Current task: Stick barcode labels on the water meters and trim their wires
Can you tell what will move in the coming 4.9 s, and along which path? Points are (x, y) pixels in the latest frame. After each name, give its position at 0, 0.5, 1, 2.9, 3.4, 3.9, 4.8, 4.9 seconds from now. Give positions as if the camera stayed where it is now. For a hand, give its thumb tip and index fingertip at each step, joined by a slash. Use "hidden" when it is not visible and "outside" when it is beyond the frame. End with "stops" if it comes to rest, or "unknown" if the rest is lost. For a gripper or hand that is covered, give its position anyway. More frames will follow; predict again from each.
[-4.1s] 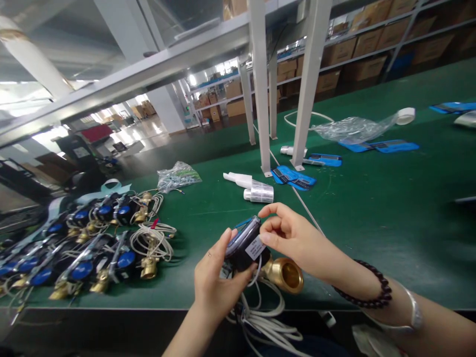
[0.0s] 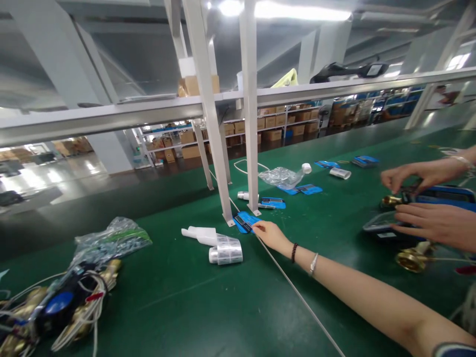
roll of barcode labels: (222, 249) (222, 249) (221, 251) (225, 258) stops
water meter with brass pipe and cables: (439, 201) (439, 201) (439, 201) (447, 189) (406, 229) (363, 270) (291, 354) (291, 356)
small barcode label: hidden hidden hidden hidden hidden hidden (373, 334) outside
right hand: (248, 227)/(249, 229) (287, 279)/(276, 274) (235, 249)/(233, 238) (401, 184)/(419, 175) unknown

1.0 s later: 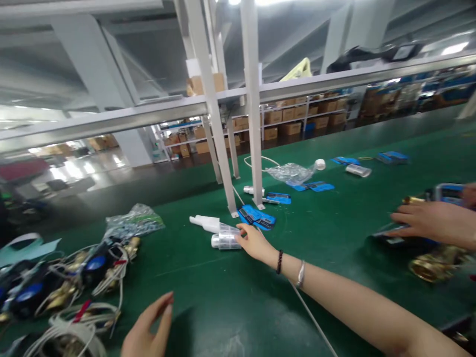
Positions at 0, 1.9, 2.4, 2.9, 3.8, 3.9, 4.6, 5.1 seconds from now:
water meter with brass pipe and cables: (450, 195) (467, 188) (410, 228) (356, 264) (269, 319) stops
small barcode label: hidden hidden hidden hidden (334, 306) (313, 318) (272, 313) (271, 320)
right hand: (236, 236)/(235, 226) (420, 183)/(445, 173) unknown

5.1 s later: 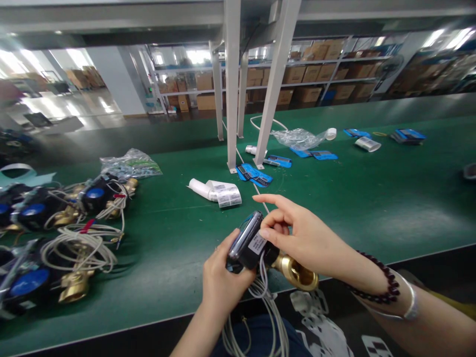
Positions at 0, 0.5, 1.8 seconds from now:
right hand: (266, 234)/(251, 200) (268, 234)/(252, 204) (272, 239)/(260, 208)

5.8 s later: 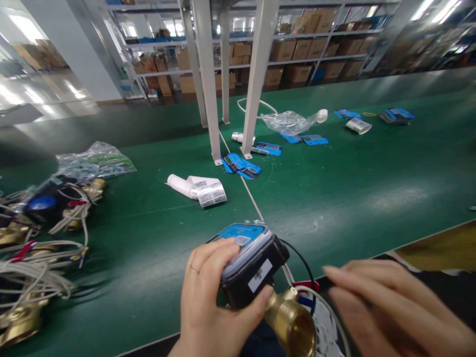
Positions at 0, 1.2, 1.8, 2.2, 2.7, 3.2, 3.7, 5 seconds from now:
water meter with brass pipe and cables: (249, 263) (246, 268) (247, 270) (248, 270) (251, 272) (252, 272) (258, 267) (257, 271)
small barcode label: (260, 276) hidden (271, 290) (272, 288) (276, 290) (279, 291) (291, 286) (291, 290)
left hand: (256, 278)/(239, 254) (264, 286)/(243, 266) (265, 287)/(246, 267) (266, 286)/(248, 265) (268, 287)/(251, 267) (270, 287)/(255, 269) (286, 287)/(269, 264) (283, 284)/(273, 263)

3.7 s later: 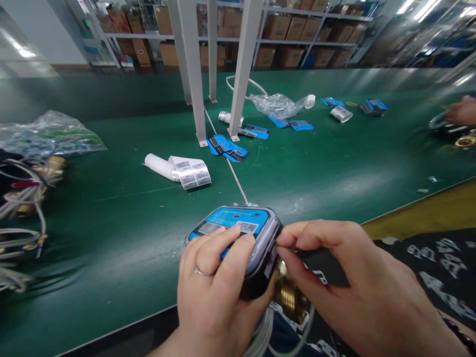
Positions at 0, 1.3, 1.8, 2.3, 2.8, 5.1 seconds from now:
left hand: (265, 263)/(250, 242) (263, 260)/(254, 240) (261, 264)/(253, 244) (263, 263)/(254, 244) (256, 259)/(244, 242) unknown
right hand: (297, 244)/(301, 264) (296, 242)/(290, 247) (298, 245)/(303, 245) (296, 245)/(297, 254) (282, 256)/(293, 253) (285, 248)/(279, 249)

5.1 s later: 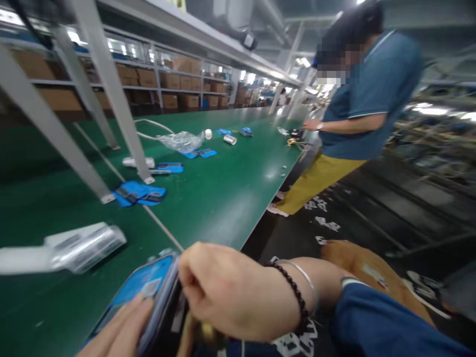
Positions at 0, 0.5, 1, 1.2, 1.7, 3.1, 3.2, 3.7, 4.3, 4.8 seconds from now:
water meter with brass pipe and cables: hidden (138, 319) (133, 328) (131, 331) (126, 330) (108, 341) (106, 348) outside outside outside
small barcode label: hidden (168, 315) (166, 322) (165, 328) (156, 322) (126, 349) (123, 352) outside outside outside
right hand: (188, 290)/(180, 298) (205, 277)/(199, 274) (175, 289)/(178, 304) (175, 295)/(178, 310) (169, 297)/(163, 293) unknown

